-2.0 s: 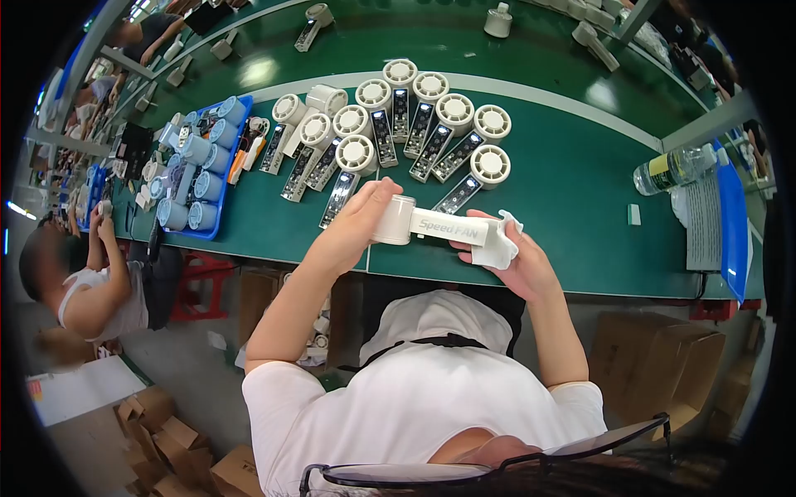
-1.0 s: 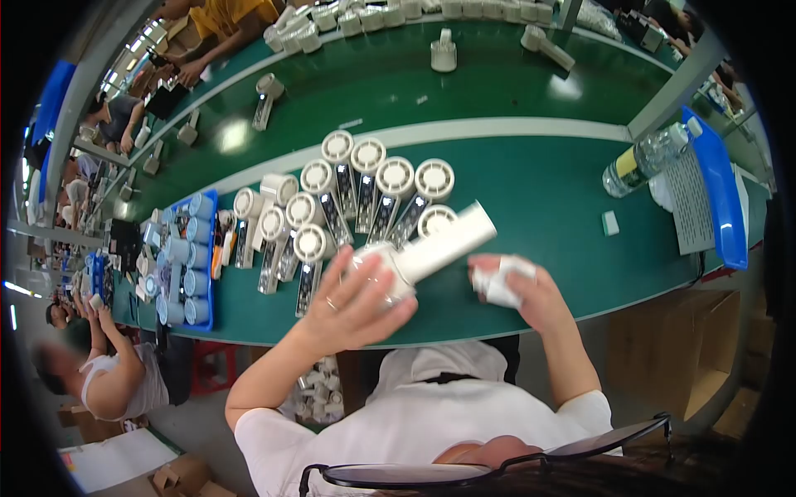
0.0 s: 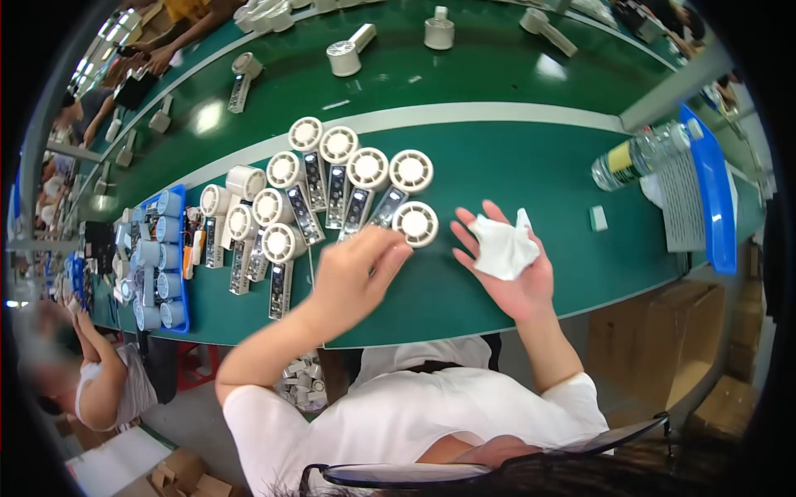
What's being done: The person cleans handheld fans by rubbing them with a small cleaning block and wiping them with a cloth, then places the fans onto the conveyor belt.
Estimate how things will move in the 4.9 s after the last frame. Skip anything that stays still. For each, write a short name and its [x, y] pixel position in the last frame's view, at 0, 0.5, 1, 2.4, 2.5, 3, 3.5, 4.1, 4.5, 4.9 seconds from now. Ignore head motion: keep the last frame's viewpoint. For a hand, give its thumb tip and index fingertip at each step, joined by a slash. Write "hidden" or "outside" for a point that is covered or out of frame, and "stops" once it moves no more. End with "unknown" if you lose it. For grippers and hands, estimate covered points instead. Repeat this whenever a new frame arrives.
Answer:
white handheld fan: [412, 229] [412, 229] [420, 245] [434, 266] [436, 266] [445, 272] [447, 266] stops
white cloth: [504, 246] [470, 330] [512, 285] [465, 218] [480, 214] [480, 258] [526, 262] [453, 297] [461, 276] [547, 243]
small pale green cleaning block: [598, 219] [598, 219] [598, 219] [598, 219] [598, 219] [598, 219] [522, 224] [440, 259] [457, 238] [535, 208]
left hand: [404, 251]/[397, 246] [447, 327]/[442, 323] [416, 290]/[401, 261] [426, 303]/[416, 263] [426, 303]/[417, 264] [431, 301]/[427, 266] [434, 291]/[426, 263] stops
right hand: [526, 225]/[479, 207] [511, 292]/[449, 299] [549, 276]/[512, 260] [490, 198]/[460, 201] [508, 205]/[480, 202] [509, 268]/[498, 249] [530, 242]/[536, 217] [445, 277]/[450, 259] [456, 260]/[464, 242] [559, 222]/[573, 211]

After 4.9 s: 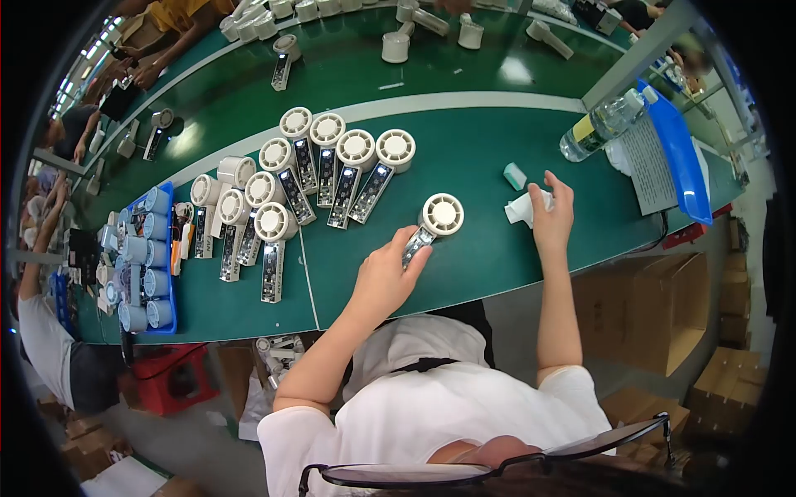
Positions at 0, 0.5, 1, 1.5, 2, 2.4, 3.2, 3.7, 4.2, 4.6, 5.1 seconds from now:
white handheld fan: [434, 226] [416, 224] [414, 226] [372, 262] [357, 264] [342, 260] [352, 276] [368, 267] [272, 42] [295, 48] [295, 48]
white handheld fan: [284, 57] [284, 57] [284, 57] [284, 57] [284, 57] [284, 57] [284, 57] [284, 57] [284, 57] [350, 10] outside
white cloth: [526, 207] [459, 195] [419, 255] [420, 294] [408, 281] [435, 248] [431, 232] [448, 209] [490, 188] [483, 193] [484, 194]
left hand: [426, 251]/[415, 231] [417, 255]/[402, 231] [378, 250]/[384, 245] [378, 251]/[367, 212] [353, 241]/[343, 214] [296, 236]/[312, 227] [349, 307]/[353, 297] [364, 312]/[357, 261] [267, 43]/[252, 57] [356, 59]/[329, 59] [360, 61]/[365, 64]
right hand: [535, 186]/[545, 176] [460, 172]/[442, 171] [418, 233]/[408, 219] [406, 299]/[407, 281] [400, 275]/[385, 286] [445, 225]/[412, 220] [445, 211]/[405, 208] [445, 214]/[449, 185] [489, 186]/[493, 169] [485, 190]/[481, 183] [489, 190]/[482, 178]

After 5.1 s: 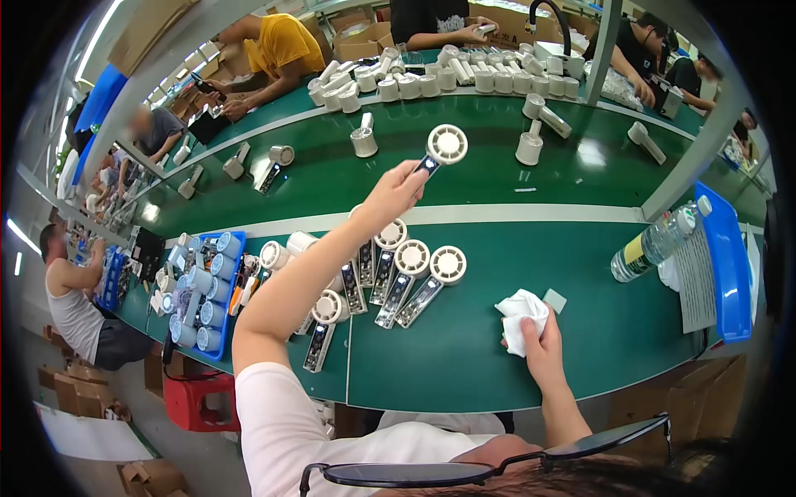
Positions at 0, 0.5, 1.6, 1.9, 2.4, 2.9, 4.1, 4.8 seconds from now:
white handheld fan: [438, 154] [398, 383] [414, 398] [392, 393] [398, 382] [419, 396] [384, 357] [356, 158]
white cloth: [521, 319] [436, 332] [454, 396] [435, 395] [465, 394] [452, 377] [468, 351] [467, 348]
left hand: [426, 172]/[431, 173] [439, 369]/[447, 339] [422, 386]/[434, 369] [426, 375]/[420, 336] [396, 367]/[393, 322] [427, 419]/[415, 375] [389, 369]/[371, 326] [353, 140]/[351, 143]
right hand: [526, 317]/[524, 302] [442, 350]/[435, 323] [454, 375]/[454, 358] [420, 388]/[431, 371] [444, 395]/[455, 374] [444, 399]/[439, 373] [492, 334]/[456, 326] [477, 339]/[461, 335]

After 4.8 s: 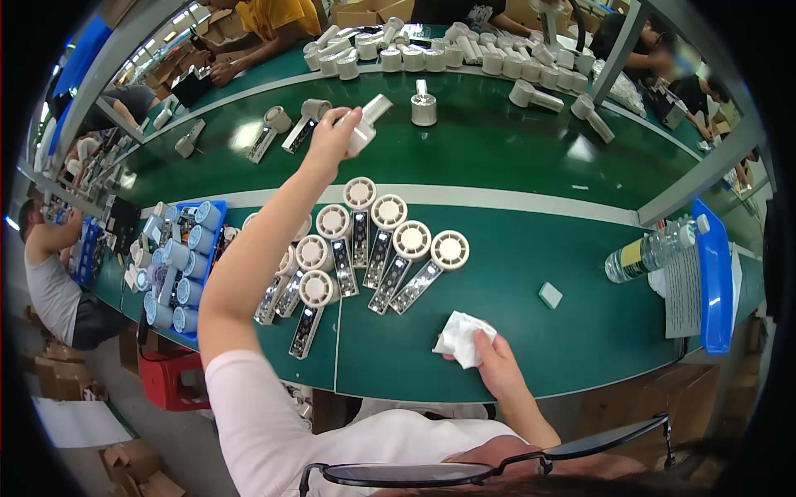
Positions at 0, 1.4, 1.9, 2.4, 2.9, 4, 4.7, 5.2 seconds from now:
white handheld fan: [361, 128] [392, 139] stops
white handheld fan: [308, 122] [419, 217] [463, 345] [439, 344] [444, 351] [424, 349] stops
white cloth: [464, 338] [493, 342] [475, 341] [554, 300] [530, 334] [474, 368] [475, 366] [463, 357]
small pale green cleaning block: [550, 294] [550, 294] [550, 294] [547, 289] [519, 316] [450, 353] [455, 351] [441, 344]
left hand: [357, 108]/[352, 112] [407, 256]/[411, 259] [454, 387]/[454, 350] [435, 386]/[438, 363] [442, 388]/[441, 363] [430, 368]/[434, 351] stops
right hand: [476, 330]/[458, 324] [511, 341]/[489, 318] [476, 335]/[477, 313] [548, 296]/[552, 283] [512, 326]/[526, 311] [464, 369]/[451, 352] [476, 371]/[452, 349] [456, 363]/[448, 340]

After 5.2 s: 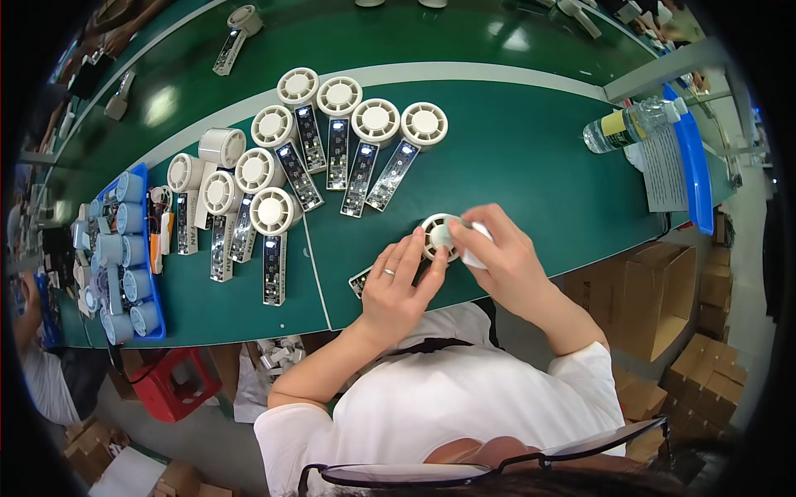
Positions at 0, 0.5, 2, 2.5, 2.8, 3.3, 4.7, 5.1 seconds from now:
white handheld fan: [425, 246] [427, 248] [443, 246] [448, 252] [440, 253] [438, 281] [421, 267] [434, 274]
white cloth: [476, 246] [480, 214] [533, 244] [514, 243] [460, 287] [460, 303] [498, 263] [497, 260]
small pale green cleaning block: [444, 236] [452, 193] [504, 173] stops
left hand: [437, 264]/[441, 249] [434, 266]/[443, 249] [475, 265]/[450, 204] [464, 250]/[439, 205] [450, 277]/[419, 210] [462, 306]/[452, 243] [415, 312]/[392, 256] [407, 308]/[420, 314]
right hand: [466, 256]/[455, 228] [464, 215]/[461, 192] [557, 256]/[544, 236] [529, 215]/[486, 207] [458, 283]/[465, 249] [450, 312]/[461, 288] [526, 248]/[480, 220] [519, 251]/[476, 216]

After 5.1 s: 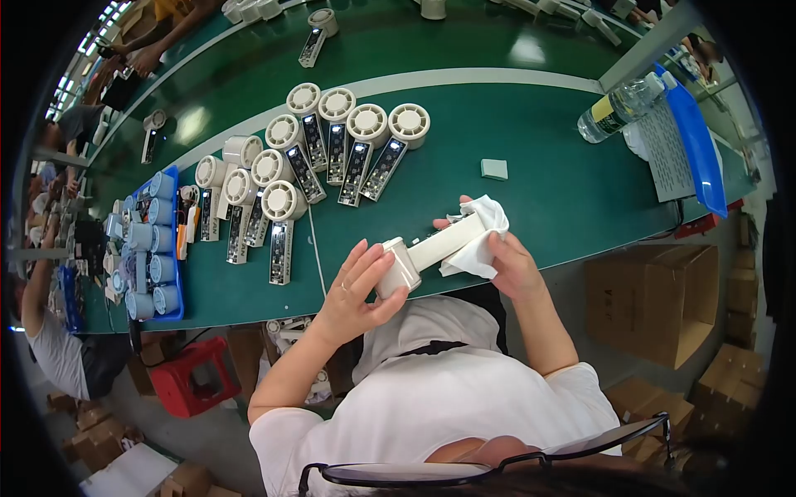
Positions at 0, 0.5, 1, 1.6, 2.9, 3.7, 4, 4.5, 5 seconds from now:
white handheld fan: [420, 256] [415, 259] [409, 228] [369, 172] [292, 33] stops
white handheld fan: [318, 32] [318, 32] [318, 32] [318, 32] [386, 22] [467, 264] [468, 241] [440, 235] [407, 267]
white cloth: [478, 239] [432, 252] [460, 199] [542, 195] [527, 191] [486, 243] [481, 227] [441, 259] [443, 289]
left hand: [396, 288]/[403, 290] [407, 285]/[415, 277] [395, 238]/[382, 208] [317, 156]/[332, 151] [371, 48]/[379, 57] [441, 275]/[440, 251] [444, 252]/[444, 233] [421, 244]/[426, 228] [402, 223]/[401, 200]
right hand: [495, 225]/[459, 200] [439, 273]/[428, 243] [475, 213]/[462, 183] [565, 178]/[530, 164] [555, 171]/[517, 160] [460, 198]/[444, 220] [505, 196]/[468, 189] [441, 235]/[427, 220] [433, 290]/[436, 271]

